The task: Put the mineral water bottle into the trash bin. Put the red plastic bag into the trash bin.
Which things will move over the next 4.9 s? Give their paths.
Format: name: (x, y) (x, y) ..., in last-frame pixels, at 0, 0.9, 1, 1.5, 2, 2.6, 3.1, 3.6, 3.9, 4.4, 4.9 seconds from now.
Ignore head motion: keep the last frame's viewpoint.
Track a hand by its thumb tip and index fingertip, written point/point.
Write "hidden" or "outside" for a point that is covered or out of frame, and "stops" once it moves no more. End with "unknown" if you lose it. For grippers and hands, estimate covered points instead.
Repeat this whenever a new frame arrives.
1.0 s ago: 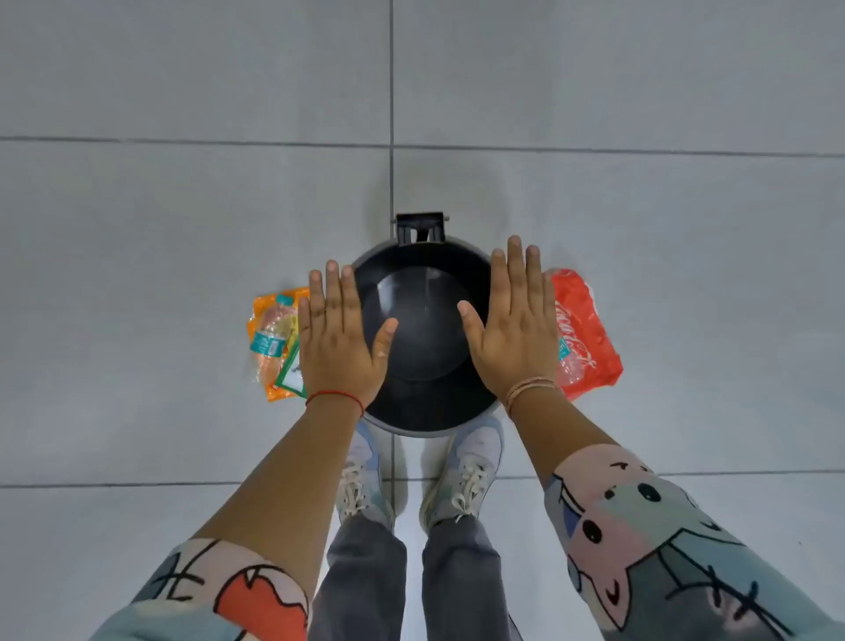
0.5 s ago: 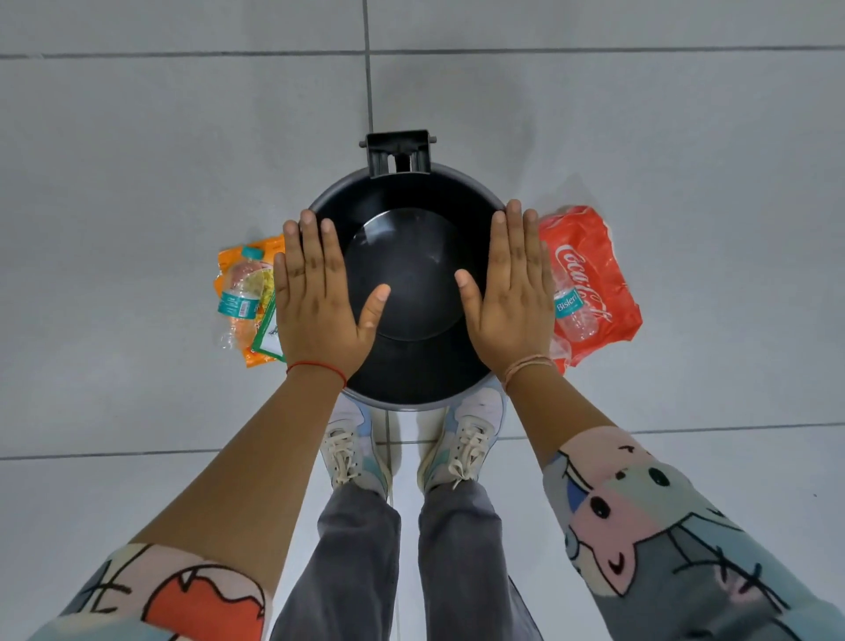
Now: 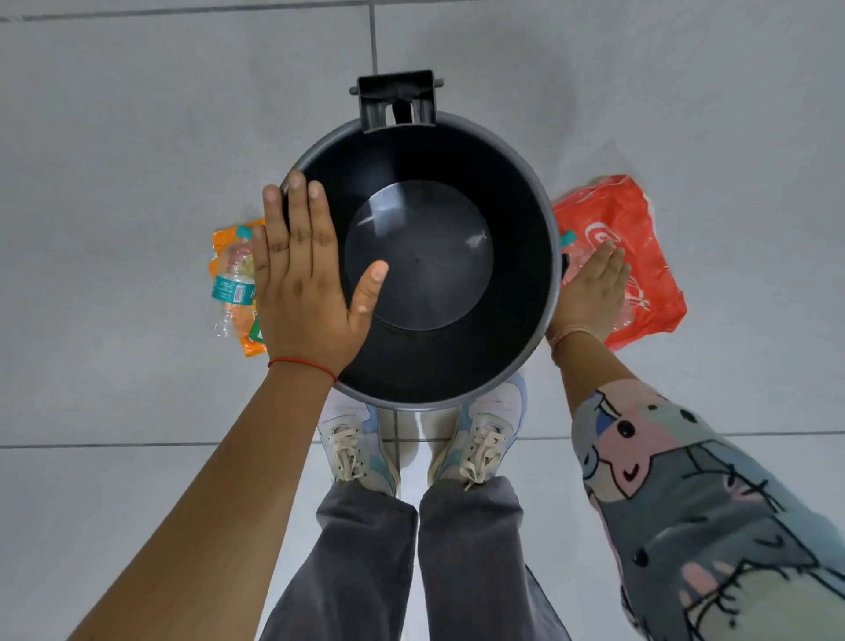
clear water bottle with teal cap: (576, 264) (699, 225) (633, 204) (423, 251) (437, 272) (437, 272) (437, 272) hidden hidden hidden hidden
red Coca-Cola plastic bag: (627, 260) (627, 260) (627, 260) (627, 260) (627, 260) (600, 278) (720, 211) (423, 238) (428, 234) (423, 263) (423, 263)
left hand: (377, 249)/(308, 183) (369, 243)/(311, 186) (365, 244)/(311, 186) (359, 253)/(304, 192) (364, 252)/(304, 194) (369, 256)/(306, 190) (353, 250)/(301, 193) (335, 249)/(293, 190) (342, 251)/(296, 188) (364, 256)/(304, 191) (235, 273)/(184, 243)
right hand: (570, 270)/(615, 243) (678, 203)/(767, 179) (591, 187)/(694, 129) (404, 269)/(440, 234) (574, 242)/(627, 214) (563, 282)/(569, 284) (673, 232)/(689, 224) (426, 256)/(431, 254) (415, 261)/(433, 242) (438, 231)/(514, 167) (453, 234)/(526, 173)

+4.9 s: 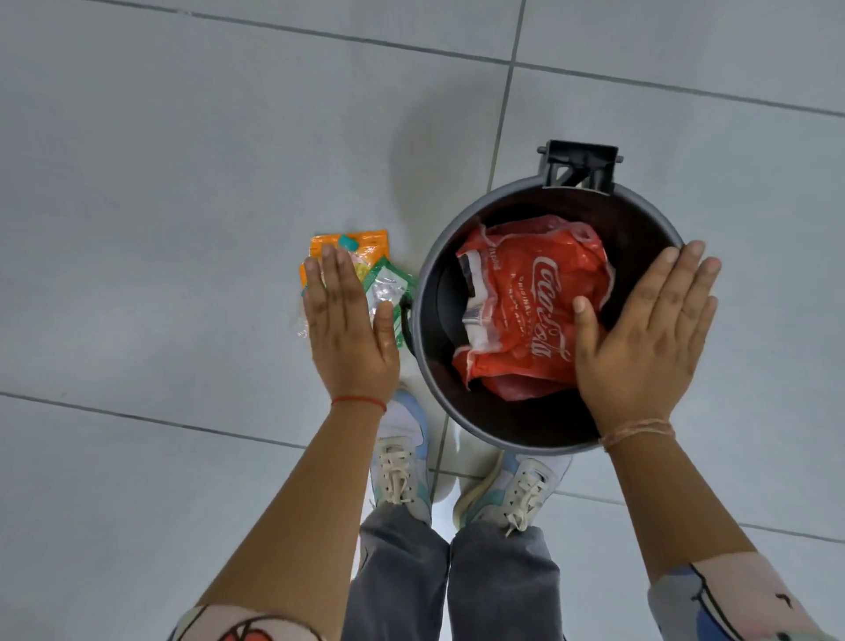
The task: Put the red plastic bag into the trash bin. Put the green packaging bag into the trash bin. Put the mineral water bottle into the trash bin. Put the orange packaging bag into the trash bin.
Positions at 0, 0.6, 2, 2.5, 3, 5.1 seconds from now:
green packaging bag: (388, 291) (388, 291) (511, 290) (504, 293) stops
clear water bottle with teal cap: (317, 291) (317, 291) (317, 291) (317, 291) (324, 275) (518, 300)
orange packaging bag: (353, 268) (353, 268) (353, 268) (353, 268) (353, 268) (326, 295)
left hand: (382, 287)/(333, 248) (383, 329)/(380, 285) (511, 317)/(495, 271) (350, 243)/(317, 205) (331, 293)/(291, 264) (335, 320)/(321, 272)
right hand: (590, 291)/(684, 252) (583, 290)/(683, 254) (639, 296)/(686, 250) (625, 295)/(682, 252) (612, 289)/(685, 253) (634, 293)/(685, 250)

